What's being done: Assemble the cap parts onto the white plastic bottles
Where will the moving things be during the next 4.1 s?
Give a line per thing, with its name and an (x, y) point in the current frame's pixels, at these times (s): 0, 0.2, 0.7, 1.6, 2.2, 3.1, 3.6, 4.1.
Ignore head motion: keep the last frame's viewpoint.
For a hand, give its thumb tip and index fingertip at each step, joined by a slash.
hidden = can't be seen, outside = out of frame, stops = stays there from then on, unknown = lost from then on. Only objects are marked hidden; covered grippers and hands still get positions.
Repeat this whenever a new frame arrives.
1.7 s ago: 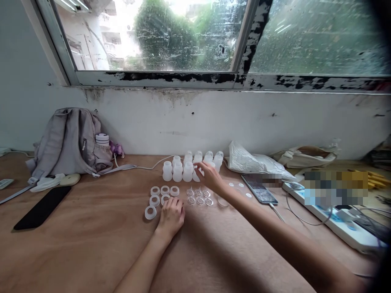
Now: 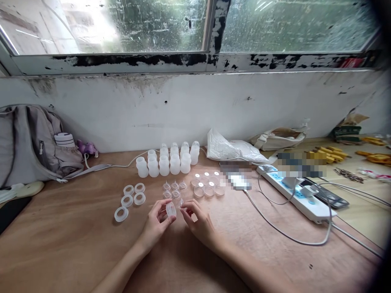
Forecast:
white screw collar ring: (170, 210) (173, 213) (173, 216) (178, 215) (176, 214) (176, 216) (177, 218) (176, 222)
clear silicone nipple: (179, 207) (177, 212) (177, 216) (178, 215) (176, 215) (176, 218) (177, 220) (176, 223)
left hand: (175, 216)/(172, 202) (179, 221)/(174, 205) (180, 225)/(173, 209) (179, 224)/(176, 205) (177, 217)/(176, 214) (175, 220)/(175, 216) (176, 217)/(175, 216) (176, 217)/(173, 221)
right hand: (184, 211)/(181, 210) (181, 218)/(177, 214) (181, 219)/(175, 214) (178, 215)/(176, 208) (177, 215)/(177, 210) (179, 218)/(180, 217) (177, 215)/(177, 216) (176, 216)/(177, 219)

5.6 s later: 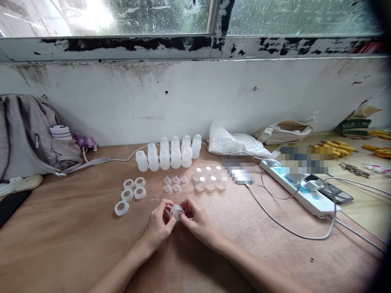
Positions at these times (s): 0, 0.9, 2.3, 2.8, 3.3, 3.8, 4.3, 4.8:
white plastic bottle: (152, 150) (152, 150) (152, 150) (152, 150) (152, 150) (152, 150) (152, 149) (146, 131)
white screw collar ring: (177, 212) (177, 217) (168, 210) (170, 212) (171, 211) (179, 203) stops
clear silicone nipple: (177, 214) (177, 218) (173, 206) (176, 211) (177, 210) (184, 203) stops
left hand: (175, 215)/(175, 209) (176, 214)/(175, 215) (171, 207)/(170, 201) (174, 210)/(175, 203) (174, 209)/(173, 199) (163, 179)/(163, 175) (159, 148)/(152, 146) (148, 127)/(142, 122)
right hand: (180, 213)/(180, 211) (180, 214)/(181, 215) (183, 201)/(182, 195) (179, 208)/(178, 208) (180, 206)/(179, 205) (186, 199)/(186, 201) (189, 196)/(189, 202) (188, 197)/(189, 204)

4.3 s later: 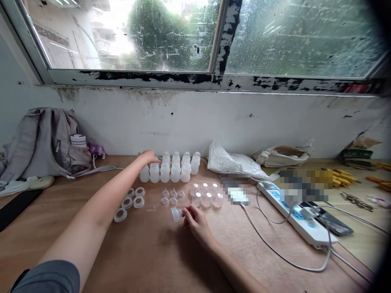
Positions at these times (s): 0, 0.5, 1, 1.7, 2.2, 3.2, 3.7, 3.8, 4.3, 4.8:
white plastic bottle: (155, 161) (151, 146) (157, 203) (163, 213) (164, 217) (163, 220) (165, 221) (166, 221) (168, 223) (166, 238)
left hand: (161, 161)/(156, 159) (153, 143)/(149, 138) (158, 199)/(156, 187) (169, 218)/(166, 202) (165, 223)/(167, 206) (163, 225)/(169, 208) (172, 231)/(172, 214) (171, 230)/(172, 213) (172, 231)/(172, 213) (168, 220)/(182, 234)
right hand: (184, 208)/(184, 215) (183, 210)/(183, 217) (183, 209)/(184, 216) (187, 207)/(185, 208) (185, 209)/(184, 209) (184, 212)/(188, 219) (178, 218)/(177, 210) (178, 219)/(176, 208) (177, 219)/(176, 208) (183, 216)/(174, 208)

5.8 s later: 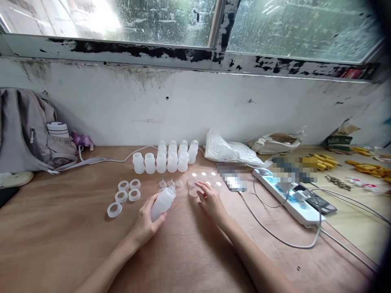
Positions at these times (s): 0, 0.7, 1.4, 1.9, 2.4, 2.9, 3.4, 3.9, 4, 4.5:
white plastic bottle: (161, 205) (159, 205) (158, 208) (158, 213) (158, 214) (159, 214) (163, 207) (161, 207) (162, 208) (158, 207)
white screw collar ring: (169, 194) (173, 199) (175, 203) (174, 209) (174, 211) (176, 208) (169, 194) (161, 197) (161, 197) (155, 193)
clear silicone nipple: (172, 188) (179, 196) (182, 201) (181, 207) (181, 209) (183, 206) (171, 190) (161, 192) (161, 192) (154, 188)
clear dome cap: (193, 190) (188, 192) (184, 201) (181, 207) (181, 210) (183, 206) (171, 191) (161, 193) (161, 193) (154, 189)
left hand: (164, 213)/(163, 195) (162, 212)/(161, 197) (161, 216)/(162, 201) (160, 220)/(163, 204) (161, 221)/(162, 206) (163, 220)/(163, 205) (168, 215)/(164, 203) (171, 218)/(161, 202) (171, 217)/(160, 196) (159, 192)/(156, 183)
right hand: (199, 191)/(194, 182) (196, 191)/(193, 185) (187, 204)/(185, 196) (187, 212)/(186, 202) (185, 213)/(185, 205) (186, 211)/(185, 200) (188, 215)/(182, 191) (180, 210)/(176, 202) (180, 209)/(176, 201) (182, 205)/(178, 201)

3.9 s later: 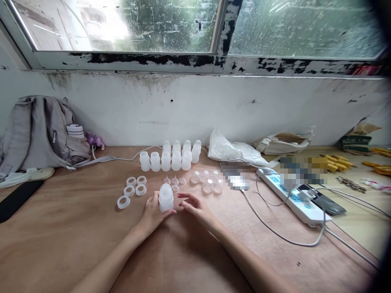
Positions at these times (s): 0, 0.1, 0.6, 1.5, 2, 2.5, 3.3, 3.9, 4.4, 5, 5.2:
white plastic bottle: (166, 201) (166, 202) (162, 198) (156, 149) stops
white screw collar ring: (166, 192) (166, 192) (160, 186) (156, 144) stops
clear silicone nipple: (166, 187) (165, 187) (159, 181) hidden hidden hidden hidden hidden hidden hidden hidden
clear dome cap: (166, 188) (165, 188) (159, 182) (156, 141) stops
white screw collar ring: (141, 190) (141, 190) (141, 190) (141, 190) (141, 190) (143, 190) (167, 194) (172, 202) (174, 206) (175, 204) (175, 203)
clear silicone nipple: (175, 189) (175, 189) (175, 189) (175, 189) (175, 189) (175, 189) (183, 195) (179, 201) (177, 205) stops
left hand: (174, 211)/(165, 196) (174, 209)/(164, 190) (163, 184)/(160, 176) (160, 145)/(157, 142) (156, 142)/(154, 138) (145, 195)/(145, 194) (168, 199)/(167, 188) (173, 208)/(172, 196) stops

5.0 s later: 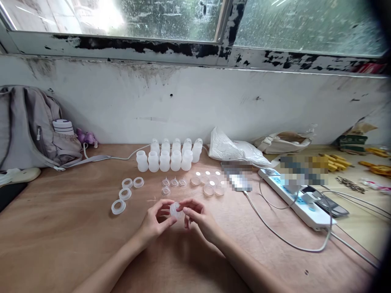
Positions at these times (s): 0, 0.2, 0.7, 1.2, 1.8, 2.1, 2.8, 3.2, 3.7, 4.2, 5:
white screw collar ring: (175, 211) (176, 208) (177, 212) (175, 219) (176, 222) (175, 214) (174, 214) (175, 214) (173, 215) (174, 219) (174, 215)
clear silicone nipple: (177, 210) (177, 208) (177, 213) (175, 219) (176, 222) (175, 216) stops
left hand: (176, 218)/(174, 204) (174, 217)/(174, 203) (173, 213)/(175, 207) (176, 217)/(174, 217) (175, 217)/(172, 220) (175, 217)/(173, 213) (174, 217)/(172, 213) (173, 218)/(172, 213) (174, 216)/(171, 213) (173, 216)/(170, 218) (172, 218)/(171, 214)
right hand: (184, 208)/(182, 205) (186, 203)/(182, 201) (180, 208)/(177, 205) (176, 213)/(175, 215) (174, 216)/(176, 220) (177, 213)/(176, 212) (176, 216)/(177, 214) (178, 217)/(178, 215) (175, 215)/(176, 213) (176, 214)/(176, 218) (177, 218)/(176, 215)

